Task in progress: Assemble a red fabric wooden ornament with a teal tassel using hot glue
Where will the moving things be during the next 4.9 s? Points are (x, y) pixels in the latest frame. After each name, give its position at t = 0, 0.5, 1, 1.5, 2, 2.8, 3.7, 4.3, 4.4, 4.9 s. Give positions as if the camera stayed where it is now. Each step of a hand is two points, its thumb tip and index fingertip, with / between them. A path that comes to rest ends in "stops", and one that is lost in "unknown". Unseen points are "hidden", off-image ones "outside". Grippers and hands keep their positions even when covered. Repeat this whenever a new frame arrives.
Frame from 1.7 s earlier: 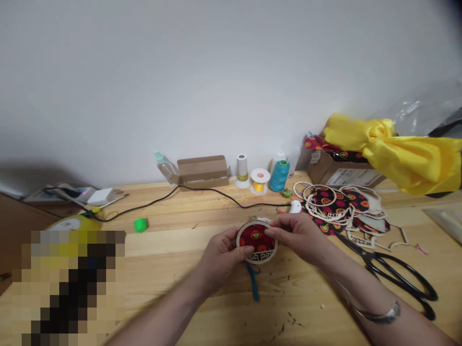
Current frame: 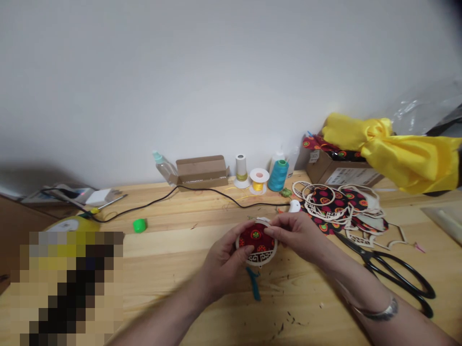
round red fabric ornament with teal tassel: (256, 242) (256, 243) (255, 244) (256, 245) (256, 245) (255, 254) (252, 283) (250, 283) (248, 279) (247, 269)
left hand: (252, 246)/(254, 222) (252, 245)/(253, 223) (250, 245)/(252, 226) (247, 249)/(256, 236) (249, 246)/(252, 225) (239, 261)/(243, 232) (235, 293)/(227, 257) (241, 257)/(243, 230) (239, 240)/(237, 218) (241, 326)/(243, 310)
right hand: (263, 230)/(266, 237) (263, 231)/(270, 242) (264, 234)/(270, 242) (267, 239)/(272, 245) (264, 233)/(271, 241) (262, 237)/(267, 246) (259, 266)/(269, 275) (254, 265)/(265, 277) (254, 261)/(264, 274) (253, 254)/(263, 267)

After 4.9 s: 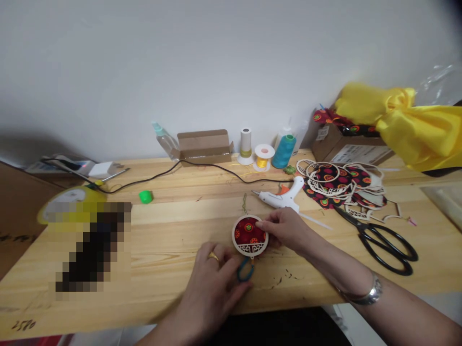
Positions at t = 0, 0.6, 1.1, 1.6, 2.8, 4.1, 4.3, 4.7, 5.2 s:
left hand: (244, 279)/(246, 267) (241, 266)/(251, 259) (248, 254)/(247, 214) (247, 252)/(245, 212) (250, 255)/(248, 212) (240, 247)/(240, 219) (241, 247)/(244, 219) (242, 247)/(242, 218) (242, 253)/(243, 218)
right hand: (256, 223)/(265, 234) (255, 223)/(264, 233) (257, 223)/(263, 235) (259, 223)/(260, 235) (261, 250)/(256, 223) (261, 249)/(255, 225) (261, 250)/(255, 223) (257, 257)/(252, 219) (257, 257)/(251, 222)

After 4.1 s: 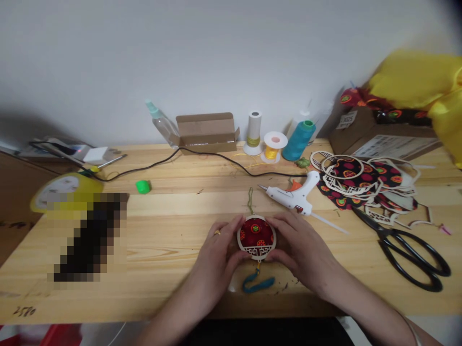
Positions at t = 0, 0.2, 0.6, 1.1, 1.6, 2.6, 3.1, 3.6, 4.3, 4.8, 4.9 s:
left hand: (243, 246)/(244, 216) (244, 246)/(248, 217) (245, 247)/(247, 216) (245, 252)/(247, 216) (243, 249)/(249, 216) (240, 248)/(243, 214) (245, 251)/(241, 214) (246, 256)/(240, 216) (246, 248)/(247, 212) stops
right hand: (266, 251)/(260, 224) (266, 252)/(261, 222) (261, 259)/(257, 217) (261, 259)/(256, 220) (261, 258)/(256, 219) (262, 260)/(259, 212) (297, 203)/(282, 181) (300, 201)/(286, 180) (268, 255)/(260, 218) stops

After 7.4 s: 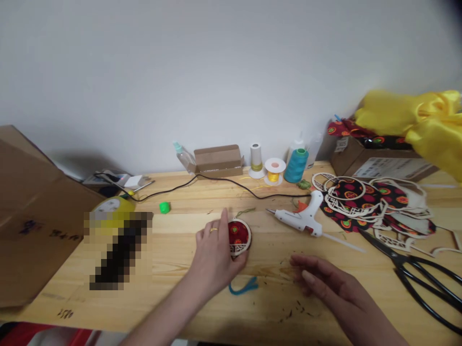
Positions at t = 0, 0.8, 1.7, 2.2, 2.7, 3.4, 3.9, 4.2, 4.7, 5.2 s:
round red fabric ornament with teal tassel: (236, 236) (188, 193) stops
plain wooden ring: (345, 188) (345, 188) (345, 188) (345, 188) (345, 185) (302, 220) (270, 259) (268, 258) (268, 256) (261, 250)
disc covered in black patterned fabric: hidden hidden hidden hidden hidden (359, 189) (356, 191) (350, 193) stops
left hand: (241, 246)/(227, 209) (196, 199)/(179, 180) (268, 260)/(256, 285) (267, 254)/(274, 242) (267, 254)/(271, 242) (260, 241)/(263, 227) (269, 238)/(267, 231) (269, 237)/(267, 232) (267, 236)/(265, 230) (263, 234)/(259, 225)
right hand: (302, 272)/(290, 260) (298, 270)/(288, 261) (283, 283)/(291, 309) (368, 205)/(361, 206) (363, 194)/(354, 195) (320, 245)/(312, 250) (335, 204)/(341, 186) (340, 201)/(356, 174) (353, 192)/(369, 168) (340, 202)/(353, 176)

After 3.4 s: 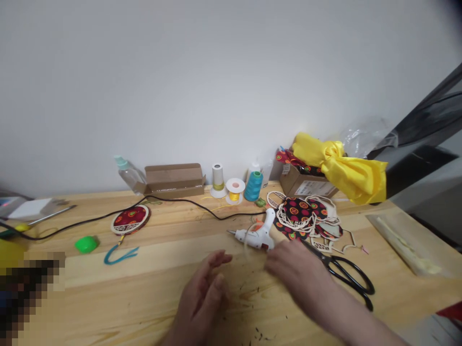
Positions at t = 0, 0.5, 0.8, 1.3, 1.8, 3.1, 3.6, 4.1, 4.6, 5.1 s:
plain wooden ring: (259, 242) (230, 292) (228, 291) (229, 289) (221, 283) (185, 264) stops
disc covered in black patterned fabric: (299, 210) (298, 210) (295, 211) (296, 215) (296, 212) (293, 216) (288, 237) (232, 288) stops
left hand: (220, 273)/(224, 254) (230, 267)/(229, 258) (229, 266)/(228, 258) (228, 265)/(226, 257) (223, 264)/(220, 252) unknown
right hand: (275, 265)/(269, 271) (285, 222)/(288, 206) (288, 218)/(297, 194) (296, 210)/(305, 190) (289, 219)/(296, 196) (291, 223)/(294, 200) (289, 231)/(284, 214) (246, 274)/(235, 250) (247, 306)/(248, 270) (242, 309)/(242, 268)

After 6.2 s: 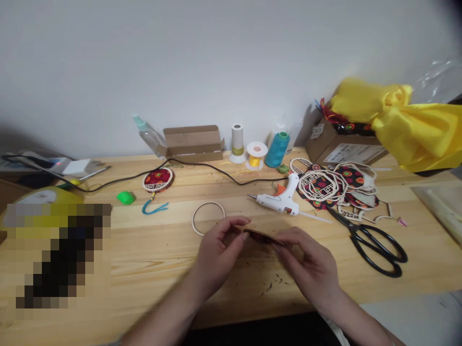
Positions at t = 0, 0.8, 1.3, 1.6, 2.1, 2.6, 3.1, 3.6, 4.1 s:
disc covered in black patterned fabric: (262, 237) (267, 236) (255, 235) (251, 240) (248, 237) stops
bunch of wooden lattice frames: (320, 185) (320, 185) (320, 185) (320, 185) (320, 185) (319, 184) (336, 178) (352, 176) (357, 175)
left hand: (247, 233)/(249, 225) (248, 229)/(254, 231) (241, 224)/(242, 218) (248, 235)/(250, 222) (251, 245)/(250, 223) stops
right hand: (280, 245)/(273, 241) (281, 239)/(279, 235) (281, 245)/(270, 238) (274, 249)/(260, 238) (317, 200)/(311, 187) (316, 187)/(325, 161) (347, 169)/(345, 159) (365, 164)/(367, 157) (305, 193)/(303, 199)

